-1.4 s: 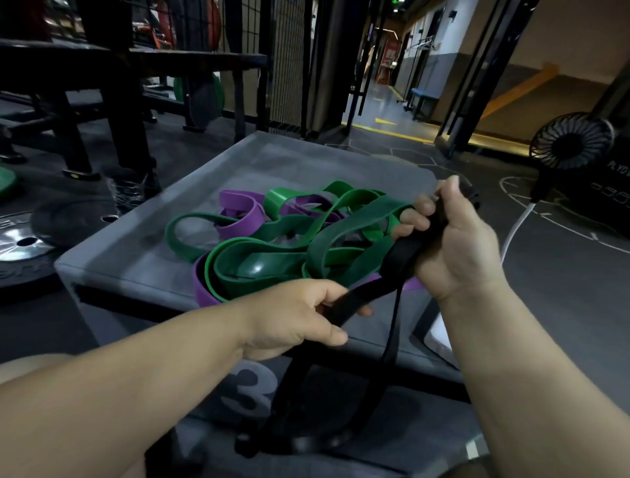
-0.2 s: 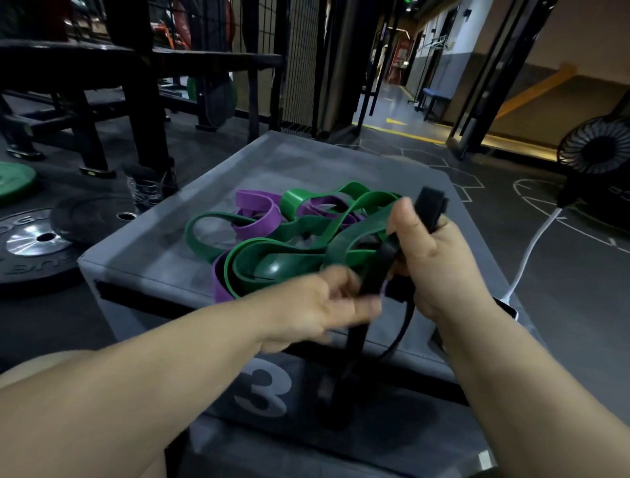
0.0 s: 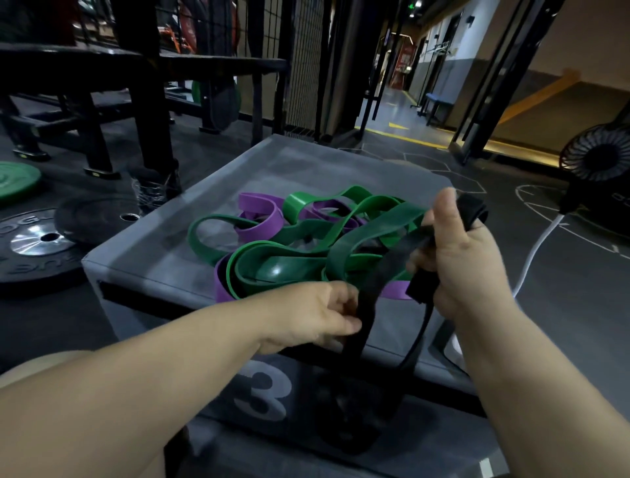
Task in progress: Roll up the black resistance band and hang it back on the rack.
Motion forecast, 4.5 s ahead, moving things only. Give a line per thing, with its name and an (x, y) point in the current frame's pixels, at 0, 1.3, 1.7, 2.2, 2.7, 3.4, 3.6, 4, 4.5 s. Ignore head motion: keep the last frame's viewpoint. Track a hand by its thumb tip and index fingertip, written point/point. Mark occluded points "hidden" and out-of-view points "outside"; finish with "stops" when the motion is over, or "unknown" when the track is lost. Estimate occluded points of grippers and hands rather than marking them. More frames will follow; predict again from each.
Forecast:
black resistance band: (396, 264) (353, 295) (363, 300) (378, 313) (373, 304) (414, 276) (422, 269) (417, 264) (410, 257)
left hand: (358, 326)/(374, 315) (329, 246)/(341, 258) (359, 264)/(372, 266) (367, 237)/(368, 245) (354, 228)/(351, 235) (368, 315)/(367, 300) (356, 288)/(356, 268) (338, 257)/(314, 246) (292, 206)/(302, 217)
right hand: (450, 188)/(428, 226) (427, 217)/(413, 282) (432, 210)/(426, 261) (429, 198)/(429, 258) (412, 219)/(384, 251) (511, 166)/(485, 203) (518, 171)/(491, 206) (512, 177)/(484, 209) (486, 187)/(462, 212)

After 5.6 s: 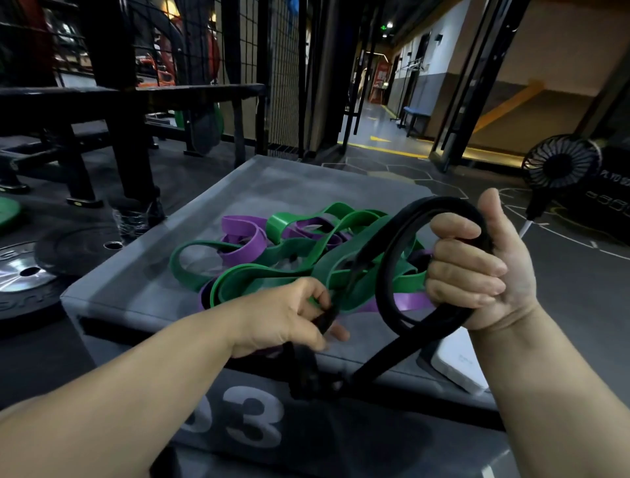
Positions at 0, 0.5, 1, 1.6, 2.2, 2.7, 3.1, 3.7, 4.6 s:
black resistance band: (394, 291) (397, 291) (420, 289) (419, 278) (424, 287) (430, 288) (426, 290) (396, 298) (348, 318)
left hand: (324, 350)/(332, 314) (346, 358)/(372, 336) (368, 364)/(369, 368) (370, 346)/(384, 346) (329, 311)/(328, 319) (347, 319)/(346, 335) (368, 347)/(339, 317) (372, 341)/(377, 330) (351, 285)/(355, 290)
right hand: (460, 185)/(447, 230) (479, 175)/(469, 211) (510, 163)/(487, 201) (506, 178)/(479, 205) (474, 179)/(454, 201) (492, 194)/(483, 218) (496, 190)/(485, 213) (423, 206)/(433, 226) (345, 256)/(345, 279)

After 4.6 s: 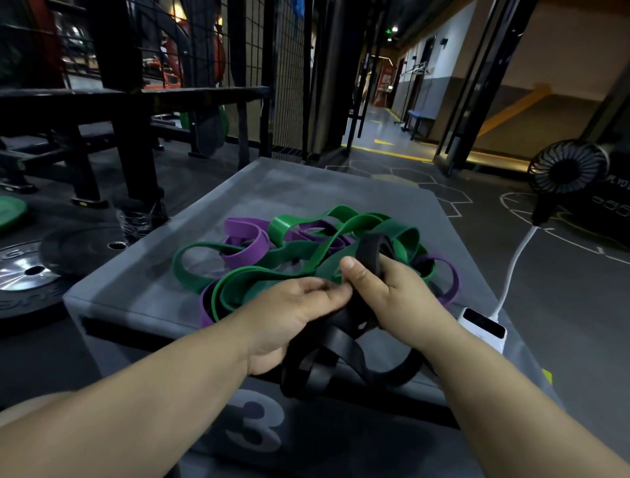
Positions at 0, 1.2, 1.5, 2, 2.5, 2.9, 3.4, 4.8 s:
black resistance band: (349, 323) (384, 281) (379, 277) (354, 281) (382, 276) (420, 265) (438, 287) (421, 307)
left hand: (354, 290)/(358, 295) (314, 251)/(306, 244) (300, 237)/(312, 239) (334, 293)/(339, 276) (303, 285)/(322, 271) (277, 233)/(281, 252) (317, 271)/(288, 246) (273, 228)/(276, 222)
right hand: (348, 260)/(347, 284) (370, 240)/(372, 255) (339, 269)/(351, 268) (301, 318)/(320, 281) (332, 300)/(359, 279) (387, 284)/(399, 257) (429, 224)/(437, 248) (397, 250)/(412, 265)

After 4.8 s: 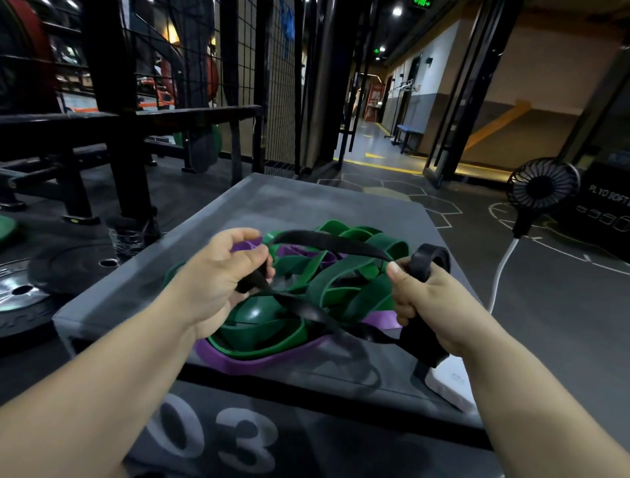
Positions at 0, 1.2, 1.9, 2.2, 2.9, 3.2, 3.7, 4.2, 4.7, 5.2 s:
black resistance band: (408, 320) (357, 301) (353, 321) (351, 349) (378, 331) (355, 355) (347, 339) (328, 306) (313, 294) (310, 301)
left hand: (264, 246)/(268, 241) (292, 257)/(302, 266) (269, 250)/(254, 285) (305, 292)/(284, 325) (311, 358)/(340, 309) (344, 328)/(355, 299) (350, 306)/(341, 295) (312, 258)/(307, 260) (294, 244)/(291, 247) (293, 247)/(288, 257)
right hand: (384, 265)/(400, 280) (324, 333)/(352, 336) (359, 354)/(364, 362) (395, 336)/(387, 332) (444, 226)/(416, 285) (402, 247)/(381, 316) (420, 244)/(368, 313) (363, 266)/(342, 284) (343, 273)/(324, 300) (316, 321)/(322, 299)

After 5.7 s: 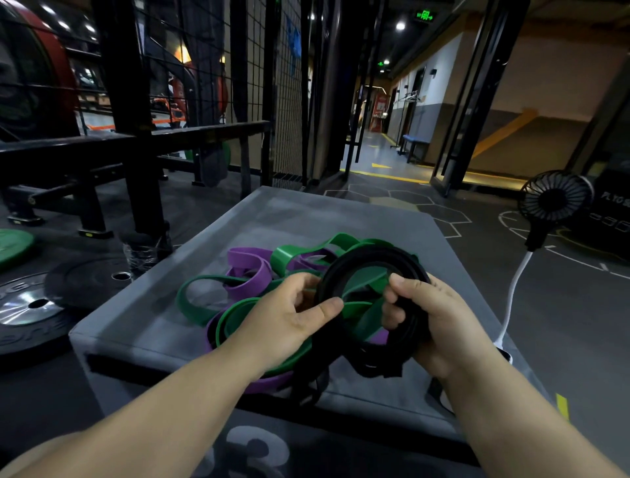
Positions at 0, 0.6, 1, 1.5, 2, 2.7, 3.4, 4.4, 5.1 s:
black resistance band: (366, 313) (357, 327) (316, 282) (297, 279) (272, 272) (247, 254) (249, 263) (336, 327) (342, 325)
left hand: (344, 298)/(333, 285) (361, 259)/(352, 312) (305, 222)/(325, 240) (258, 211)/(278, 227) (217, 192)/(245, 228) (152, 184)/(187, 212) (174, 191)/(204, 215) (346, 264)/(338, 263) (352, 293)/(351, 306)
right hand: (388, 282)/(395, 301) (372, 281)/(352, 308) (373, 280)/(370, 285) (332, 308)/(330, 339) (383, 302)/(378, 295) (408, 286)/(407, 286) (408, 292)/(430, 264) (359, 315)/(383, 312) (363, 293)/(351, 289)

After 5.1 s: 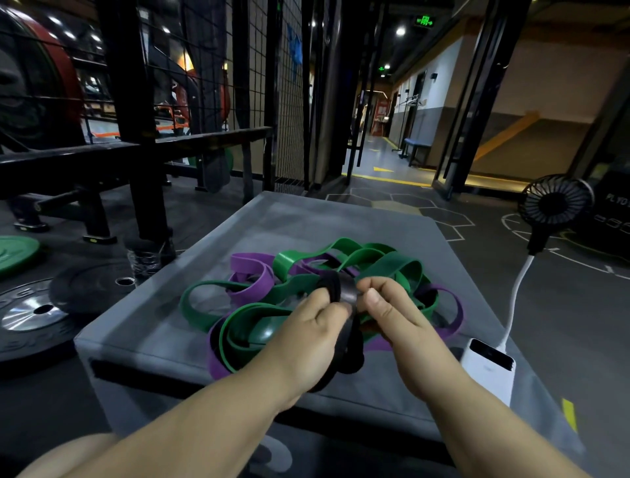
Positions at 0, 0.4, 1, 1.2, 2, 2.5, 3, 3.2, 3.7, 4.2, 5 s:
black resistance band: (343, 330) (352, 334) (371, 332) (361, 346) (369, 346) (347, 329) (318, 306) (253, 271) hidden hidden hidden
left hand: (353, 299)/(352, 311) (368, 345)/(349, 344) (364, 318)/(318, 283) (357, 345)/(349, 288) (360, 338)/(361, 299) (345, 309)/(341, 294) (297, 277)/(303, 268) (236, 244)/(238, 227) unknown
right hand: (363, 298)/(352, 294) (341, 325)/(345, 288) (361, 306)/(363, 279) (366, 320)/(353, 291) (370, 319)/(371, 267) (368, 309)/(358, 265) (335, 274)/(334, 291) (263, 237)/(281, 254) unknown

